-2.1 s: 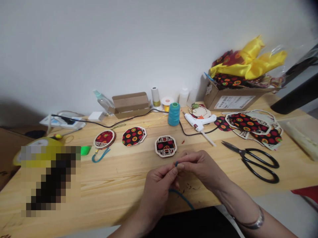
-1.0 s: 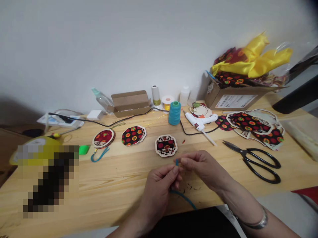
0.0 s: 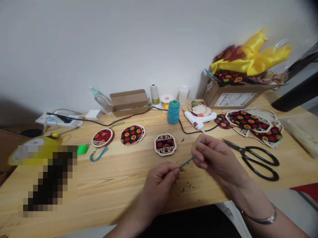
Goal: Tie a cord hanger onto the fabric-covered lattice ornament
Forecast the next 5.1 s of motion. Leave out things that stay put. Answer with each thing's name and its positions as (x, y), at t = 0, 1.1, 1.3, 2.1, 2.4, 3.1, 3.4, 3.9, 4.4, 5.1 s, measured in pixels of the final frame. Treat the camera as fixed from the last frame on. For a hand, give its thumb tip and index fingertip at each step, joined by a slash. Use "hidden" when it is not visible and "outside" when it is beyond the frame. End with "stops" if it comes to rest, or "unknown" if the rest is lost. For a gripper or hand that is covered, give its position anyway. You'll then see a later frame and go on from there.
teal cord: (186, 163) (184, 171) (177, 184) (174, 196) (173, 199) (171, 202) (172, 202) (170, 201) (170, 200) (165, 196)
black scissors: (250, 156) (250, 156) (250, 156) (250, 156) (250, 156) (249, 158) (248, 159) (211, 193) (205, 187) (220, 198)
left hand: (179, 169)/(183, 177) (179, 170)/(187, 193) (180, 170)/(187, 182) (177, 166)/(180, 171) (175, 166)/(177, 171) (172, 166)/(177, 169) (172, 167)/(177, 170) (170, 167)/(175, 171) (175, 170)/(178, 178) (162, 159)/(166, 161)
right hand: (196, 143)/(200, 148) (186, 189)/(183, 198) (184, 209)/(178, 222) outside outside unknown

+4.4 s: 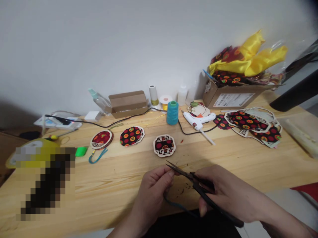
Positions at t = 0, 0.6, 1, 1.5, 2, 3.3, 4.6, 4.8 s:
teal cord: (169, 202) (164, 198) (166, 201) (167, 200) (166, 196) (157, 195) (164, 186) (161, 186)
black scissors: (204, 188) (220, 199) (231, 183) (246, 163) stops
left hand: (174, 171)/(177, 179) (161, 161)/(165, 162) (148, 154)/(172, 156) (155, 158)/(173, 152) (172, 167)/(182, 161) (161, 160)/(164, 161) (167, 155)/(169, 157) (165, 156)/(167, 158)
right hand: (201, 201)/(199, 205) (227, 209)/(225, 199) unknown

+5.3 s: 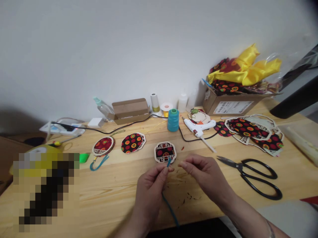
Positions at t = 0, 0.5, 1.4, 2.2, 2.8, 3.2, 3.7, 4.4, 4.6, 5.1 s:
teal cord: (163, 196) (180, 175) (173, 169) (174, 198) (175, 206) (173, 203) (185, 161) (189, 159) (185, 174) (183, 184)
left hand: (169, 169)/(172, 168) (175, 179)/(185, 176) (170, 175)/(177, 170) (178, 165)/(182, 172) (180, 169)/(184, 168) (179, 169)/(183, 168) (182, 172)/(187, 166) (173, 171)/(174, 171) (181, 178)/(193, 201) (184, 164)/(187, 170)
right hand: (180, 162)/(180, 169) (174, 167)/(176, 168) (184, 159)/(186, 162) (180, 162)/(183, 168) (181, 163)/(182, 168) (182, 164)/(177, 157) (182, 165)/(186, 169) (204, 158)/(206, 164) (197, 187)/(196, 196) (193, 213)/(189, 226)

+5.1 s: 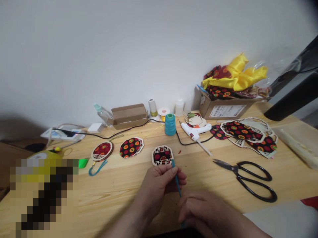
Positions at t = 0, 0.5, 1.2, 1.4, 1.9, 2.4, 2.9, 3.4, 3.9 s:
teal cord: (178, 187) (180, 173) (178, 174) (176, 176) (170, 185) (165, 187) (158, 206) (162, 210) (175, 195)
left hand: (180, 168)/(183, 173) (179, 147)/(180, 150) (178, 145)/(179, 149) (175, 146)/(177, 150) (173, 151)/(174, 155) (170, 152)/(172, 157) (163, 170)/(166, 176) (169, 177)/(172, 183) (173, 183)/(175, 195)
right hand: (188, 216)/(183, 229) (188, 211)/(183, 221) (193, 195)/(193, 203) (194, 195)/(189, 196) (186, 120)/(179, 135) (192, 75)/(185, 92) (272, 3)/(228, 47) (191, 161)/(186, 162) (172, 181)/(172, 186)

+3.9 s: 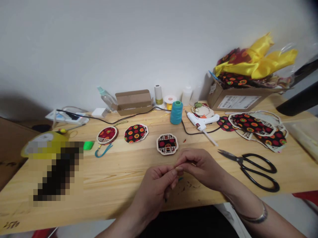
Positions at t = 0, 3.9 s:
teal cord: (180, 178) (175, 183)
left hand: (178, 168)/(180, 179) (177, 163)/(181, 166)

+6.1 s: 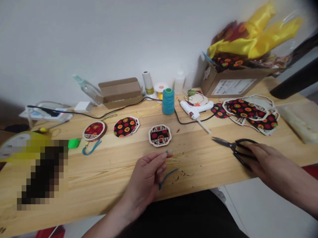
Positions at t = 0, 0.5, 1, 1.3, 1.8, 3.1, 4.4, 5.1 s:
teal cord: (163, 180) (165, 177) (161, 183) (165, 179) (162, 179) (161, 180) (173, 173) (158, 180)
black scissors: (239, 149) (226, 162) (201, 186) (200, 184) (196, 176) hidden (252, 153) (252, 153)
left hand: (168, 153)/(172, 155) (168, 154)/(174, 157) (165, 157)/(170, 161) (169, 159)/(174, 166) (166, 155)/(172, 157) (141, 142)/(169, 145) (176, 161)/(181, 170) (160, 153)/(163, 156)

